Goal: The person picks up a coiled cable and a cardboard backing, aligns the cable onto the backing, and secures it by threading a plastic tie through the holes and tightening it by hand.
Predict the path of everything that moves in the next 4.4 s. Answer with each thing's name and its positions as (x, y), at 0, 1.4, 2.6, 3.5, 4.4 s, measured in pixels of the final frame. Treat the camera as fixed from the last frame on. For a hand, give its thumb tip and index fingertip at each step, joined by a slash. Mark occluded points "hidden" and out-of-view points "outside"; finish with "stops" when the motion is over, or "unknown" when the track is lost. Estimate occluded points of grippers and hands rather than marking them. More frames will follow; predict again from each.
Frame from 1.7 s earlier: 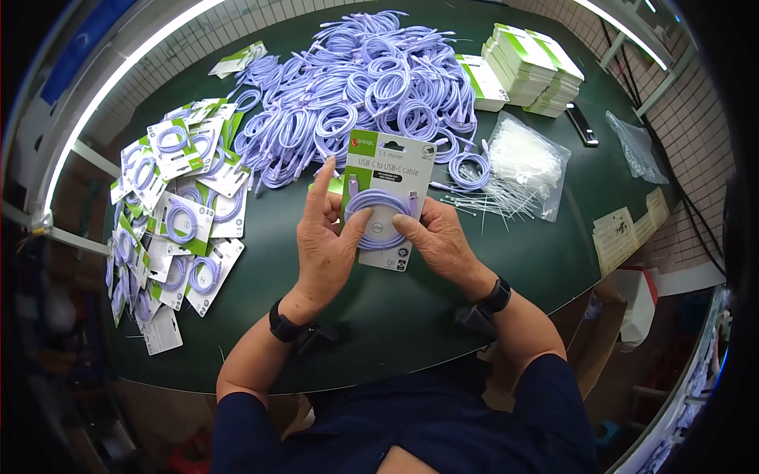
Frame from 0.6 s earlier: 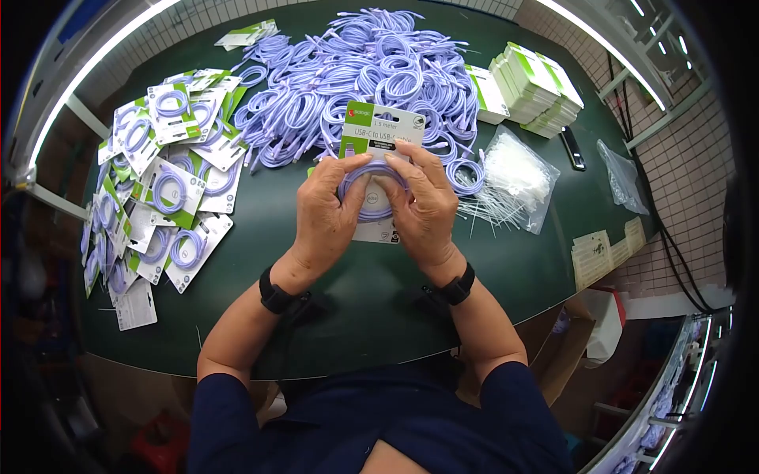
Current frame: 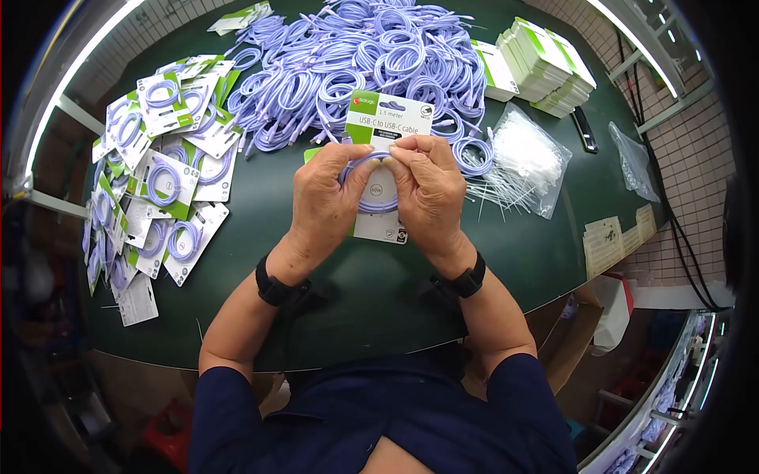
green and white cardboard backing: (384, 166) (411, 161) (380, 205) (382, 199) (382, 216)
coiled purple cable: (375, 182) (405, 182) (381, 215) (382, 208) (383, 221)
left hand: (372, 162)/(368, 149) (382, 187)/(375, 135) (358, 211)/(363, 188) (361, 203)/(363, 189) (373, 203)/(369, 172)
right hand: (388, 161)/(392, 146) (434, 150)/(414, 143) (415, 189)/(398, 177) (411, 189)/(411, 181) (389, 216)/(378, 171)

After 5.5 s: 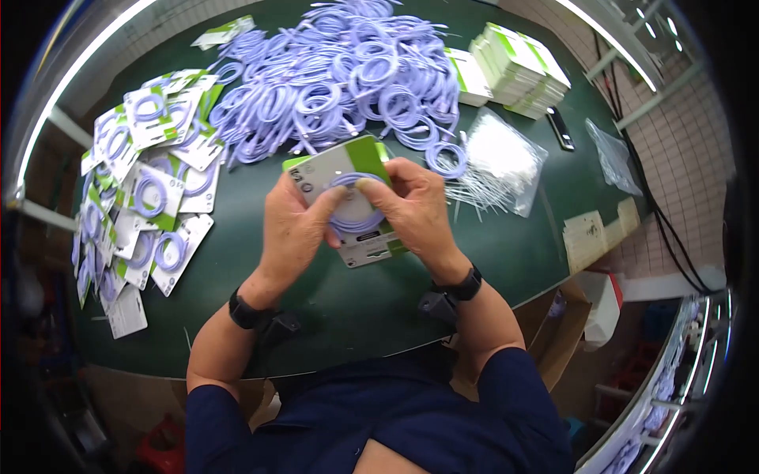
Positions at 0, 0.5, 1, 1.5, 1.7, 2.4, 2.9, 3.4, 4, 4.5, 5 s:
green and white cardboard backing: (353, 203) (331, 173) (294, 142) (287, 140) (276, 153) (304, 164) (312, 168) (310, 171) (312, 172) (320, 185) (327, 234)
coiled purple cable: (355, 203) (334, 176) (305, 148) (303, 149) (296, 148) hidden hidden hidden hidden hidden hidden
white plastic zip tie: hidden hidden hidden (422, 193) (426, 188) (393, 185) (400, 191) (387, 235) (384, 233) (374, 219) (390, 230)
left hand: (343, 190)/(337, 176) (302, 167)/(306, 154) (255, 150)/(280, 142) (263, 158)/(282, 139) (273, 160)/(279, 137) (316, 192)/(296, 178) (327, 199)/(313, 186) (318, 201)/(308, 193) (323, 206)/(310, 199) (335, 218)/(324, 210) (337, 248)/(336, 242)
right hand: (361, 184)/(364, 181) (437, 186)/(440, 181) (424, 195)/(429, 192) (424, 195)/(431, 193) (428, 191)/(433, 187) (392, 166)/(379, 155) (383, 190)/(382, 177) (364, 236)/(368, 224) (361, 238)/(363, 224) (361, 227)/(357, 211) (368, 251)/(359, 230)

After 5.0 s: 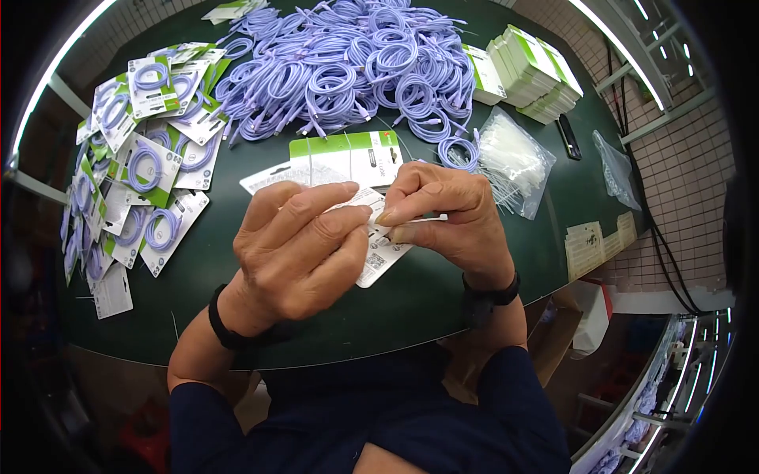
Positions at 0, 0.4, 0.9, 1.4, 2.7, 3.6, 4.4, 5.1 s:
green and white cardboard backing: (344, 219) (367, 202) (351, 213) (359, 202) (355, 201) (369, 215) (366, 212) (365, 209)
coiled purple cable: hidden (363, 228) (349, 216) (356, 206) (358, 202) (368, 219) stops
white plastic zip tie: (413, 220) (356, 236) (358, 210) (369, 205) (375, 220) (380, 207) stops
left hand: (354, 235)/(354, 229) (344, 209)/(342, 201) (325, 167)/(338, 160) (348, 186)/(347, 155) (343, 183)/(345, 153) (361, 199)/(366, 171) unknown
right hand: (385, 241)/(380, 218) (429, 189)/(420, 159) (364, 205)/(352, 201) (370, 203)/(371, 199) (357, 221)/(376, 214) (388, 208)/(380, 204) (385, 209)/(386, 205) (380, 193)/(380, 187)

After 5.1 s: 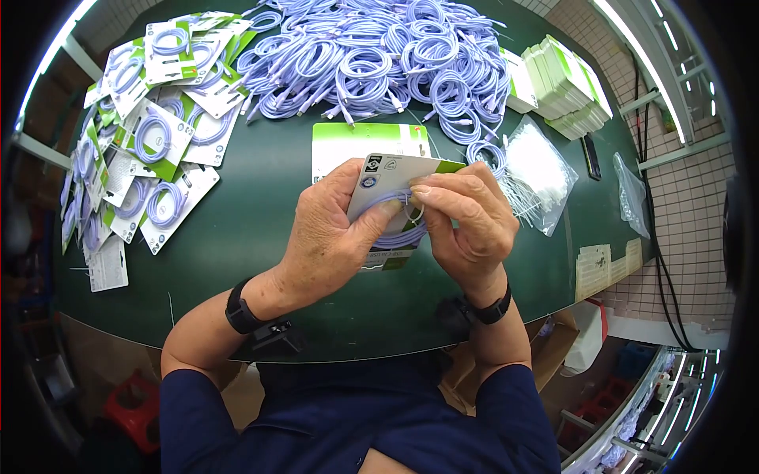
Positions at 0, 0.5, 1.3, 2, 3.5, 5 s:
green and white cardboard backing: (397, 210) (394, 208) (419, 234) (412, 238) (379, 210) (390, 191)
coiled purple cable: (395, 219) (392, 219) (418, 243) (411, 247) (383, 203) (393, 179)
white plastic zip tie: (414, 211) (411, 208) (425, 233) (412, 224) (394, 170) (401, 147)
left hand: (395, 203)/(399, 170) (394, 203)/(397, 171) (413, 233)/(417, 201) (415, 233)/(416, 198) (380, 178)/(364, 148) (383, 177)/(384, 147)
right hand: (416, 195)/(420, 190) (414, 195)/(416, 187) (437, 202)/(429, 200) (416, 172)/(421, 179) (411, 185)/(414, 168) (428, 168)/(414, 160)

